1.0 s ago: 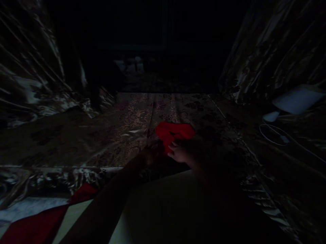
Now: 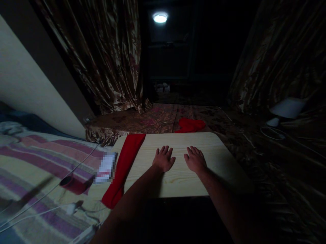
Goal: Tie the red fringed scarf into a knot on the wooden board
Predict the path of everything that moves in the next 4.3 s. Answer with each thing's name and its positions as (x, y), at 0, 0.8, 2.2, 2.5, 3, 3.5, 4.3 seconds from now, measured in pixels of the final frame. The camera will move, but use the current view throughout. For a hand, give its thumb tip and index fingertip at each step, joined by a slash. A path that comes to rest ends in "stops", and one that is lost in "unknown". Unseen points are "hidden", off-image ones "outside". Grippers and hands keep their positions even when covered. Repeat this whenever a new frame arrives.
red fringed scarf: (125, 163) (125, 163) (133, 153) (135, 154) (140, 158) (147, 165) (159, 164)
left hand: (175, 158)/(172, 148) (114, 165)/(92, 164) (138, 160)/(137, 162) (135, 158)/(136, 161) (131, 153)/(133, 152) (132, 152)/(135, 153) (141, 161)/(137, 154)
right hand: (186, 154)/(188, 148) (186, 151)/(187, 148) (177, 149)/(176, 147) (150, 145)/(148, 146) (139, 146)/(135, 147) (151, 141)/(148, 141) (175, 154)/(171, 154)

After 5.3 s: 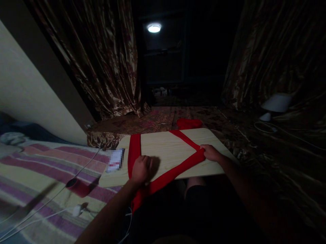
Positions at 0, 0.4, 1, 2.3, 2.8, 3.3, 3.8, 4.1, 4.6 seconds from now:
red fringed scarf: (181, 167) (183, 165) (176, 169) (159, 152) (170, 147) (183, 140) (172, 142) (176, 145) (172, 147)
left hand: (153, 161)/(153, 160) (160, 173)/(159, 168) (147, 195)/(148, 188) unknown
right hand: (205, 152)/(200, 153) (203, 152)/(198, 151) (198, 154)/(193, 153) (212, 144)/(212, 143) unknown

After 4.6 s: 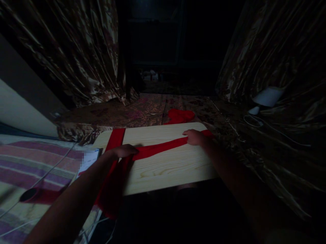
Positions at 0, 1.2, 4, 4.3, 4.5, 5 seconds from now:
right hand: (188, 140)/(183, 137) (185, 154)/(183, 155) (207, 129)/(206, 129) (206, 130)/(205, 129) (208, 134)/(207, 133) (209, 132)/(205, 132)

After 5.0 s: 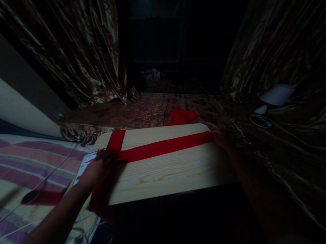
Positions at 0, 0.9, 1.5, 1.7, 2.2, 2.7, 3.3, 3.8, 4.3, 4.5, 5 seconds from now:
left hand: (110, 161)/(117, 157) (91, 162)/(94, 163) (138, 158)/(140, 156) (132, 158)/(137, 152) (117, 158)/(121, 155) (115, 163)/(120, 160) (144, 150)/(141, 140) (137, 148)/(134, 141) (127, 145)/(120, 138) (141, 146)/(138, 138) unknown
right hand: (213, 134)/(209, 133) (211, 135)/(208, 133) (180, 143)/(179, 141) (184, 142)/(182, 140) (184, 143)/(182, 140) (184, 143)/(182, 140) (184, 143)/(181, 140) stops

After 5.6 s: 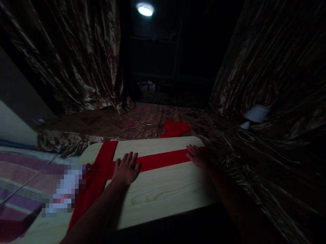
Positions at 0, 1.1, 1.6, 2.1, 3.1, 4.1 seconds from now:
red fringed scarf: (163, 160) hidden hidden (171, 160) (151, 174) (161, 169)
left hand: (139, 163)/(136, 153) (138, 164)/(136, 154) (138, 164)/(137, 153) (138, 164)/(136, 154) (128, 162)/(129, 155) (148, 169)/(146, 173)

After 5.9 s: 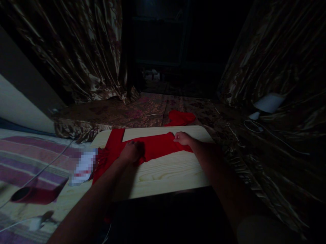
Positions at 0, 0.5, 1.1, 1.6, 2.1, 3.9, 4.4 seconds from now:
red fringed scarf: (158, 146) (162, 145) (165, 149) (166, 149) (157, 149) (164, 152) (165, 153)
right hand: (174, 141)/(176, 141) (188, 146)/(189, 144) (216, 146)/(217, 145) (192, 135)/(193, 137) (157, 152)/(163, 153) (191, 149)/(194, 150) (202, 151)/(206, 151)

